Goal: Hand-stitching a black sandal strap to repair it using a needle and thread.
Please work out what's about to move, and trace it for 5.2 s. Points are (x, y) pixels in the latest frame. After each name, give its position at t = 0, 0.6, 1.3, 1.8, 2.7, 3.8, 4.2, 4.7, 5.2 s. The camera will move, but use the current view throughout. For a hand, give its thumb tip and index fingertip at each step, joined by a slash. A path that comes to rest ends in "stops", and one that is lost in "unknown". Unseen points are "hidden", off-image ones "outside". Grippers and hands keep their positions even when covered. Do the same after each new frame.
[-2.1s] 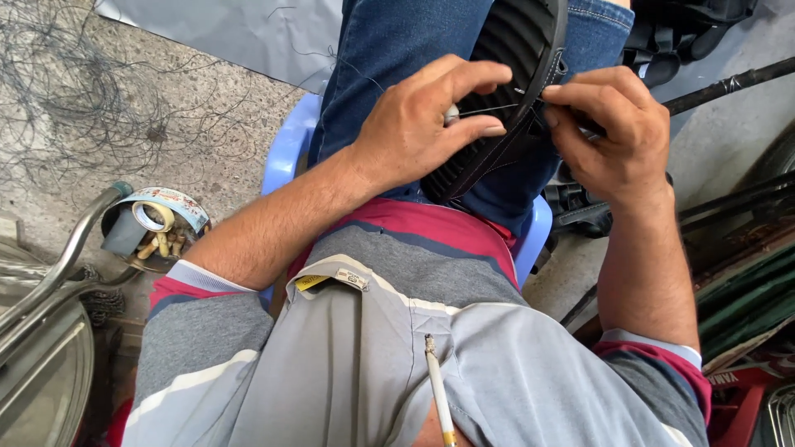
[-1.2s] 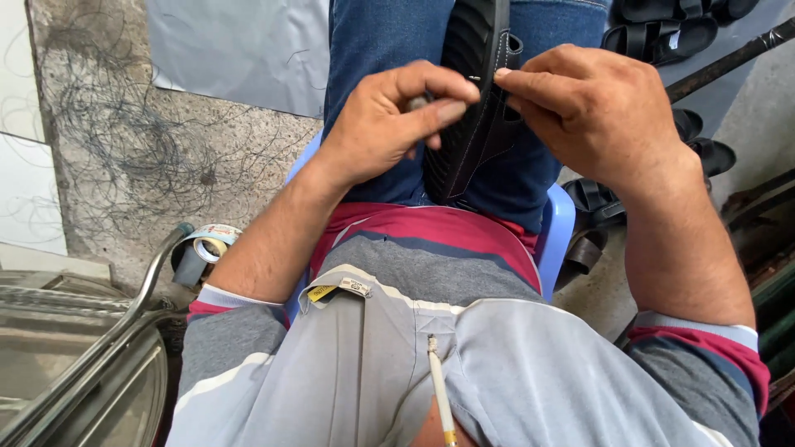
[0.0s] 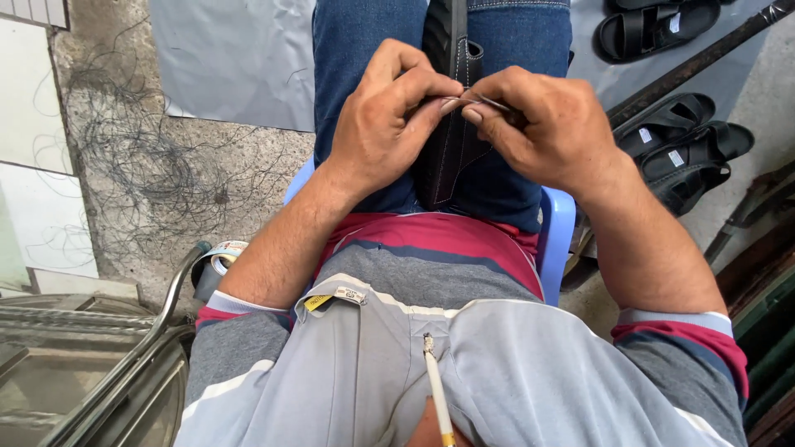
stitching awl: (507, 112) (590, 83) (500, 75) (500, 78) (503, 87) (487, 87) (488, 87) (502, 82) (483, 83)
thin stitching thread: (465, 99) (480, 115) (429, 114) (461, 61) (429, 96) hidden hidden (441, 88) (430, 95)
left hand: (452, 98)/(457, 88) (450, 135)/(451, 134) (404, 166)/(425, 181) (428, 114)/(443, 70) (435, 112)/(434, 42) (451, 105)/(450, 38) (455, 110)/(452, 38) (426, 93)/(434, 67) (399, 119)/(403, 123)
right hand: (471, 109)/(474, 100) (533, 98)/(540, 94) (466, 66)/(468, 60) (471, 65)/(471, 60) (519, 84)/(477, 73) (507, 84)/(471, 71) (501, 76)/(470, 77) (493, 78)/(475, 64) (492, 80)/(462, 70)

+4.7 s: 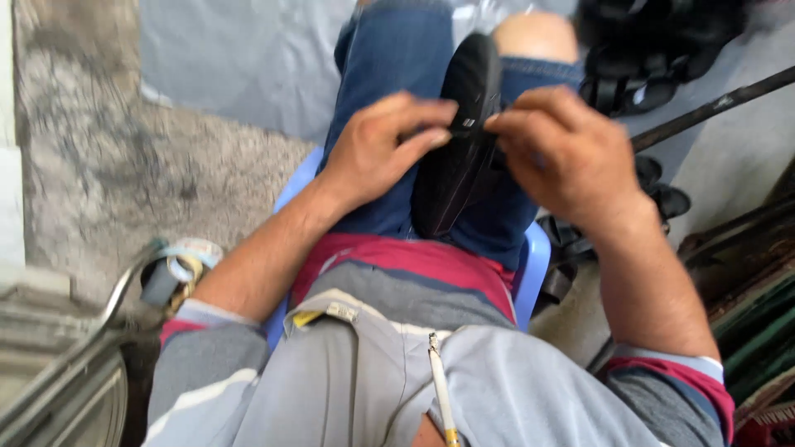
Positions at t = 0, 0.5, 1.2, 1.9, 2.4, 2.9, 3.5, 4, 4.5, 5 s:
black sandal: (460, 134) (464, 149) (466, 140) (476, 140) (473, 137) (476, 140) (469, 139) (466, 141) (459, 122) (454, 117)
stitching awl: (515, 139) (499, 137) (496, 139) (562, 155) (496, 148) (510, 136) (529, 120) (530, 128) (512, 163) (551, 174)
thin stitching thread: (457, 134) (450, 141) (457, 130) (506, 124) (470, 150) (499, 131) (456, 137) (489, 108) (467, 129) (490, 149)
left hand: (442, 136)/(453, 114) (420, 161)/(423, 165) (442, 128)/(481, 87) (494, 134)/(498, 125) (469, 162)/(472, 158) (449, 158)/(461, 125) (443, 198)/(465, 179) (450, 159)/(459, 102) (448, 181)/(454, 135) (385, 140)/(398, 139)
right hand: (507, 134)/(494, 119) (506, 136)/(482, 123) (507, 136)/(483, 108) (515, 176)/(523, 112) (486, 150)/(500, 148) unknown

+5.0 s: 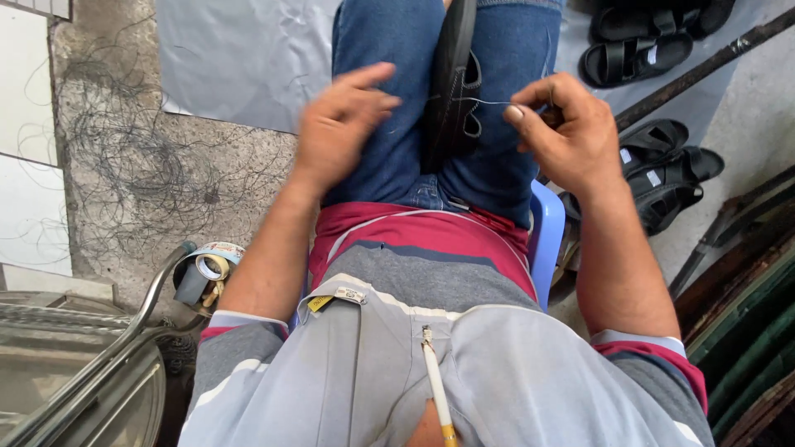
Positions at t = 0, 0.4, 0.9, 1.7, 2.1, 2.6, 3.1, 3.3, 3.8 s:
stitching awl: (550, 114) (584, 118) (570, 107) (588, 134) (593, 131) (568, 123) (498, 92) (487, 82) (486, 82)
thin stitching thread: (487, 102) (418, 78) stops
lit cigarette: (437, 387) (437, 387) hidden hidden (253, 271) (325, 238) (411, 328) (450, 369) (450, 369)
left hand: (377, 96)/(391, 97) (216, 262)/(248, 282) (126, 360)/(185, 359) (228, 235)/(233, 229) (250, 259)/(253, 260) (301, 246)/(361, 266) (401, 348)/(446, 333) (415, 100)/(427, 95) (437, 86)/(449, 26)
right hand: (511, 109)/(519, 107) (557, 114)/(559, 85) (545, 97)/(546, 82) (561, 118)/(569, 99) (566, 117)/(574, 96) (555, 118)/(550, 82) (498, 95)/(479, 75) (498, 82)/(467, 64) (496, 75)/(461, 59)

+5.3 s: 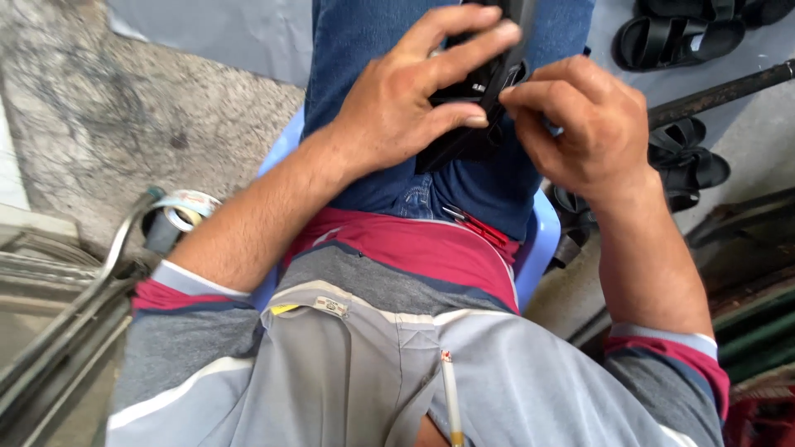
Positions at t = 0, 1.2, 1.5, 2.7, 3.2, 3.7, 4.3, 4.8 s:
black sandal: (484, 77) (487, 93) (491, 89) (485, 98) (478, 91) (480, 96) (479, 102) (482, 96)
stitching awl: (537, 114) (617, 115) (593, 127) (727, 100) (539, 112) (549, 135) (536, 117) (534, 115)
thin stitching thread: (460, 99) (543, 90) (534, 126) (519, 110) (454, 141) (495, 94) (454, 103) (454, 103)
left hand: (489, 115)/(504, 34) (466, 111)/(511, 58) (507, 136)/(524, 96) (447, 138)/(454, 110) (412, 223)/(433, 234) (431, 116)/(469, 78) (368, 60)/(373, 9) (466, 117)/(488, 47)
right hand: (521, 93)/(513, 87) (624, 123)/(590, 78) (594, 131)/(578, 92) (685, 73)/(707, 64) (512, 89)/(516, 83) (535, 110)/(512, 98) (547, 115)/(512, 96) (548, 111)/(502, 88)

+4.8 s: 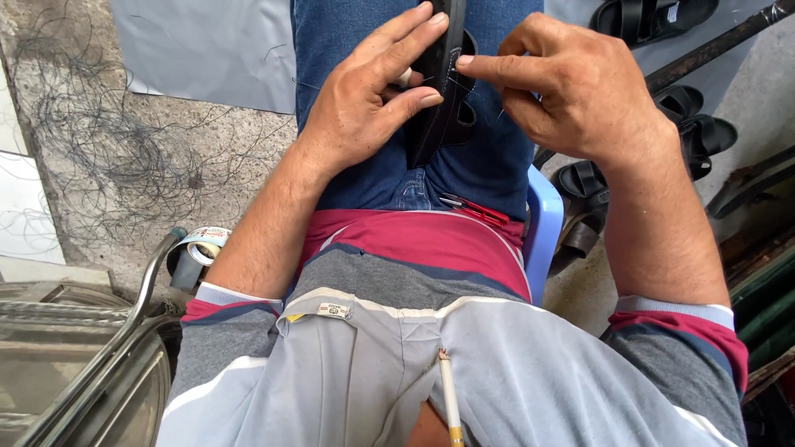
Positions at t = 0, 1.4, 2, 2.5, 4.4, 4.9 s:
stitching awl: (497, 82) (525, 71) (496, 77) (500, 83) hidden hidden
thin stitching thread: (457, 82) (438, 80) (440, 79) hidden hidden (472, 65)
left hand: (436, 96)/(440, 23) (451, 108)/(399, 10) (418, 102)/(430, 96) (423, 85)/(478, 23) (438, 112)/(437, 46) (299, 52)/(310, 93)
right hand: (510, 77)/(462, 61) (500, 66)/(492, 62) (491, 73)/(478, 60) (515, 94)/(477, 57) unknown

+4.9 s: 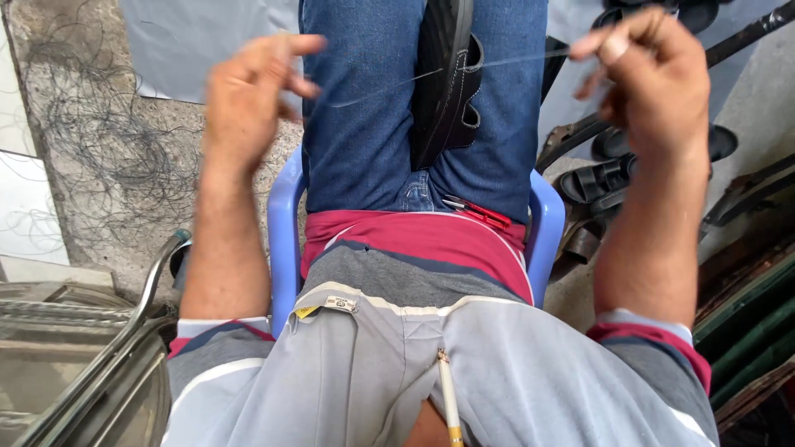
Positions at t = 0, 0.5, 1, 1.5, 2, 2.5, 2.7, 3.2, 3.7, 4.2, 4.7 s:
black sandal: (447, 72) (443, 68) (443, 69) (451, 58) (453, 60) (452, 62) (453, 60) (451, 56) (442, 55) (447, 57) (453, 59)
thin stitching thread: (472, 67) (440, 68) (440, 68) (440, 68) (440, 68) (440, 68) (440, 68) (440, 68) (435, 72) (446, 74) hidden
left hand: (304, 54)/(314, 94) (435, 87)/(443, 14) (444, 86)/(448, 17) (460, 86)/(463, 5) (457, 85)/(463, 5) (466, 86)/(468, 7) (469, 85)/(469, 6) (467, 91)/(466, 7) (455, 84)/(442, 3) (431, 89)/(439, 83) (424, 86)/(479, 24)
right hand: (605, 34)/(606, 42) (505, 63)/(474, 49) (518, 58)/(472, 50) (516, 61)/(487, 43) (530, 61)/(488, 46) (521, 60)/(488, 46) (508, 55)/(489, 47) (494, 54)/(482, 54) (483, 51)/(473, 35) (488, 62)/(478, 18) (506, 70)/(487, 14)

